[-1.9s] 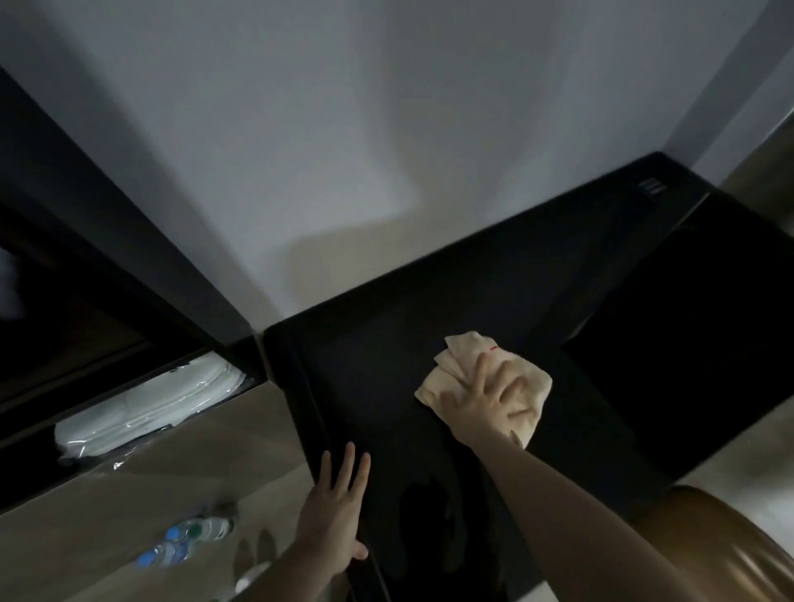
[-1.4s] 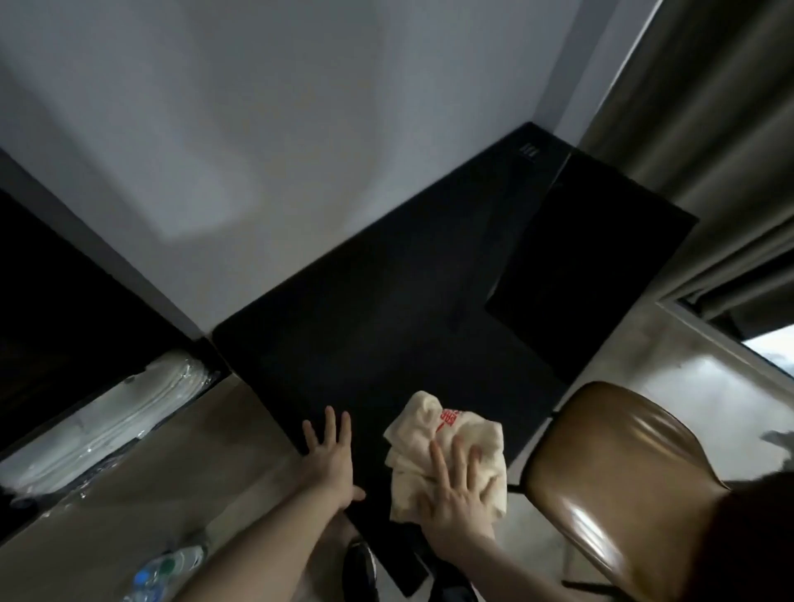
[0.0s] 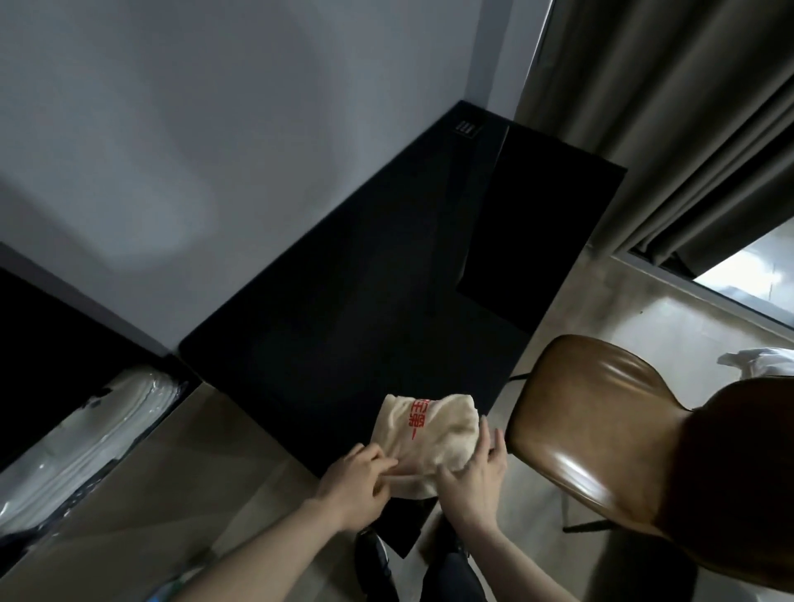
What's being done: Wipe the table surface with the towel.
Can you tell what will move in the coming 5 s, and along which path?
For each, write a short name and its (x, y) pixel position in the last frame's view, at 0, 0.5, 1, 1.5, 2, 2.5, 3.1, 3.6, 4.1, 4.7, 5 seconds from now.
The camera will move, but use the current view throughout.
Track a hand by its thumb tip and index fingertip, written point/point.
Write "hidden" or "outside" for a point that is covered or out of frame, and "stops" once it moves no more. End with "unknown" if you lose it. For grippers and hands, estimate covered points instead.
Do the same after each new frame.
cream towel with red lettering: (426, 442) (432, 433) (489, 345) (520, 295) (519, 304) (560, 226) (592, 179) (550, 247) (536, 259) (504, 301) (452, 385)
left hand: (391, 477)/(401, 455) (351, 425)/(355, 395) (414, 352)/(402, 312) (429, 353)/(419, 312) (441, 322)/(431, 287) (474, 240)/(465, 214) (489, 222)/(481, 189) (444, 283)/(430, 244) (411, 336)/(401, 280) (375, 376)/(369, 327) (328, 436)/(332, 384)
right hand: (439, 467)/(483, 421) (393, 422)/(457, 399) (456, 338)/(504, 318) (490, 288)/(533, 271) (491, 295)/(535, 280) (535, 214)/(573, 211) (576, 159)/(599, 167) (527, 239)/(558, 235) (508, 250)/(545, 243) (471, 296)/(510, 284) (419, 373)/(465, 356)

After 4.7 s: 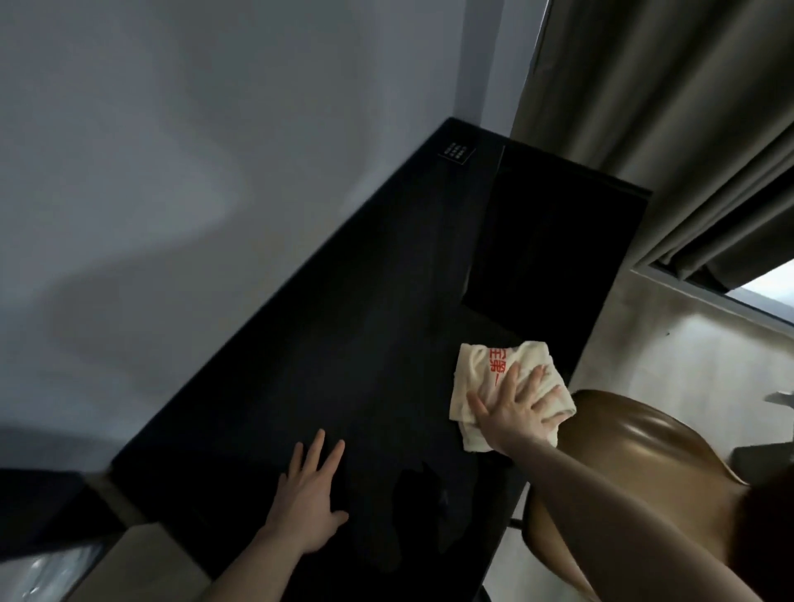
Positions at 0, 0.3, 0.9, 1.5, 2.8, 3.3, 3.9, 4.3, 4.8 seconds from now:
cream towel with red lettering: (510, 395) (445, 530) (410, 598) outside (479, 444) (498, 394) (525, 285) (537, 314) (555, 251)
left hand: (345, 513)/(338, 439) outside/(290, 528) outside/(273, 569) outside (354, 522)/(343, 453) (373, 464)/(357, 408) (410, 378)/(379, 344) (424, 383)/(400, 342) (445, 314)/(421, 276)
right hand: (466, 391)/(516, 368) (400, 518)/(461, 481) (349, 600)/(423, 537) outside (420, 442)/(494, 406) (445, 398)/(511, 363) (480, 288)/(533, 262) (492, 319)/(538, 292) (512, 258)/(555, 231)

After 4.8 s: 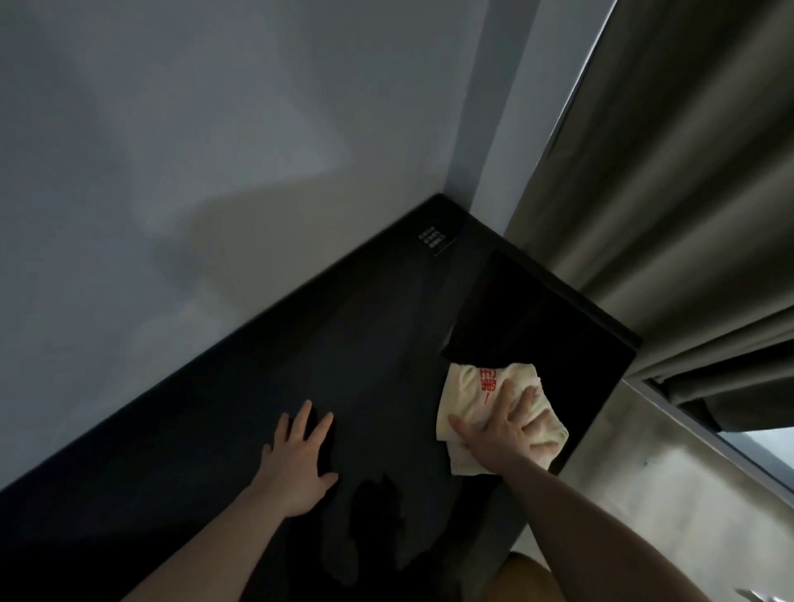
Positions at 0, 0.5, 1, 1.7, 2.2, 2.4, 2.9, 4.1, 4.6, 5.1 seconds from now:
cream towel with red lettering: (499, 417) (559, 313) (544, 346) (421, 513) (416, 499) (384, 556) outside outside outside outside
left hand: (338, 476)/(328, 411) (392, 407)/(383, 345) (376, 442)/(358, 381) outside/(209, 563) outside/(199, 573) outside outside outside outside outside
right hand: (443, 416)/(509, 385) (515, 311)/(566, 288) (503, 339)/(553, 322) (361, 523)/(429, 464) (357, 519)/(421, 457) (317, 578)/(389, 509) outside outside outside outside

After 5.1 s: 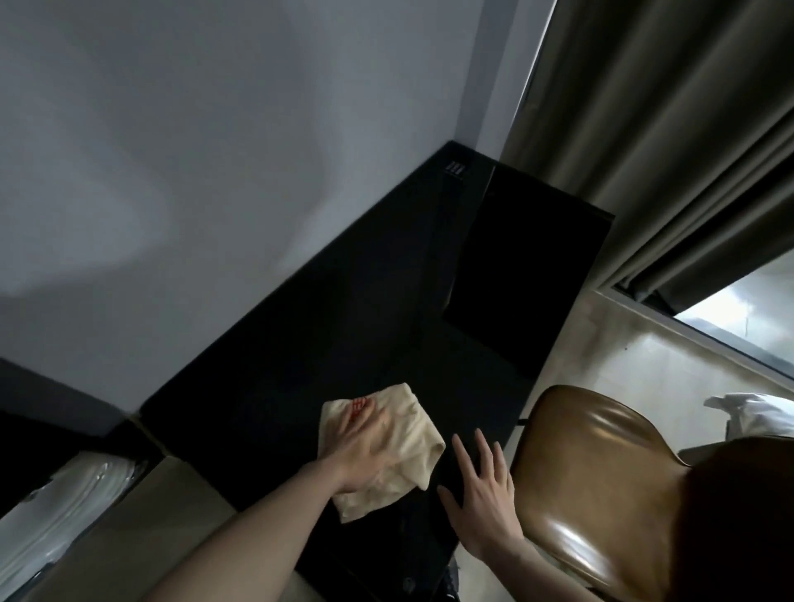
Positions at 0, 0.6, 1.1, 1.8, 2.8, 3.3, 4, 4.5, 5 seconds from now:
cream towel with red lettering: (378, 449) (384, 438) (450, 348) (472, 361) (537, 224) (556, 190) (546, 237) (525, 294) (518, 282)
left hand: (396, 439)/(385, 406) (302, 497)/(291, 447) (377, 463)/(344, 399) (399, 448)/(374, 397) (464, 286)/(446, 253) (471, 276)/(457, 238) (445, 333)/(426, 295) (421, 417)/(404, 360) (418, 410)/(404, 357)
right hand: (441, 481)/(459, 431) (342, 468)/(356, 408) (416, 368)/(425, 327) (439, 388)/(445, 343) (507, 235)/(521, 214) (524, 198)/(542, 184) (510, 246)/(530, 231) (487, 312)/(503, 283) (483, 303)/(497, 272)

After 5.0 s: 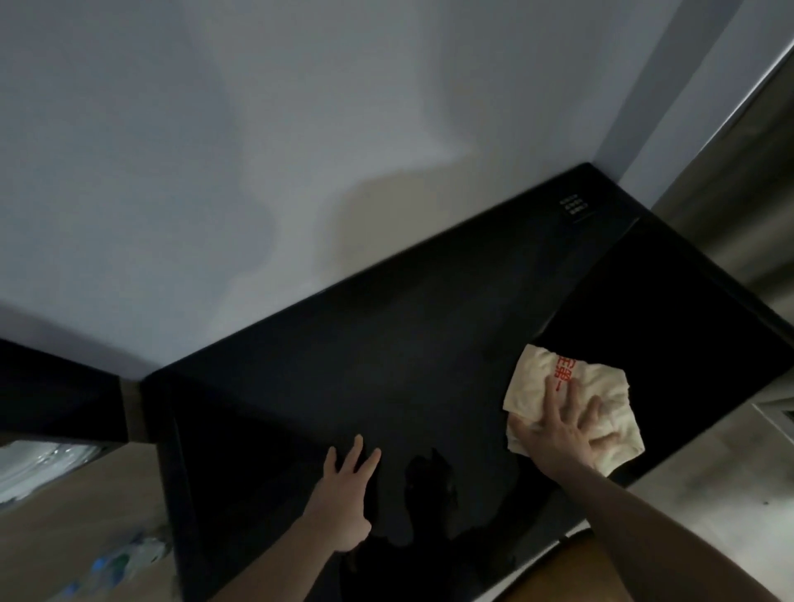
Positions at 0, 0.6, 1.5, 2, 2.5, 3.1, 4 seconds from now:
cream towel with red lettering: (572, 408) (412, 529) outside (202, 583) (202, 489) (253, 522) (405, 433)
left hand: (361, 519)/(378, 442) outside/(223, 542) outside/(309, 566) outside/(205, 548) (217, 527)/(202, 464) (227, 509)/(247, 461) (296, 507)/(288, 451)
right hand: (508, 416)/(551, 379) (344, 530)/(397, 491) outside/(386, 592) outside/(337, 600) outside outside/(312, 539) (360, 438)/(410, 398)

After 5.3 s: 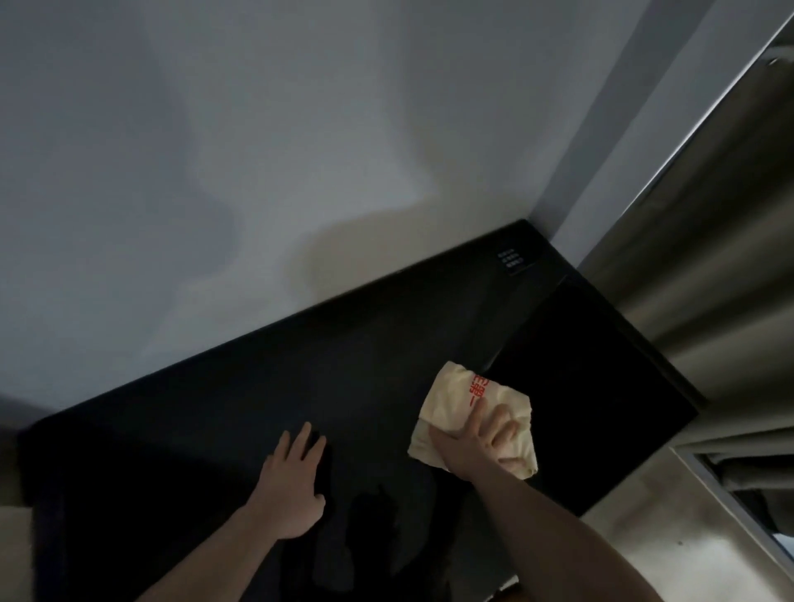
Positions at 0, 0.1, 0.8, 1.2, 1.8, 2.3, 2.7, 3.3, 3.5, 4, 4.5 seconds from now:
cream towel with red lettering: (475, 422) (497, 404) (592, 312) (584, 339) (589, 299) (548, 338) (438, 448) (424, 436) (425, 433) (269, 594) outside
left hand: (325, 488)/(323, 427) (343, 472)/(340, 416) (419, 429)/(414, 364) (419, 431)/(415, 365) (416, 428)/(415, 364) (398, 455)/(397, 393) (236, 592)/(235, 500) outside/(190, 523) outside/(193, 521) outside outside
right hand: (425, 418)/(482, 400) (445, 403)/(500, 388) (550, 308)/(598, 301) (539, 333)/(584, 331) (549, 294)/(589, 292) (505, 341)/(541, 331) (387, 459)/(435, 430) (371, 450)/(422, 413) (370, 447)/(421, 413) outside/(272, 559) outside

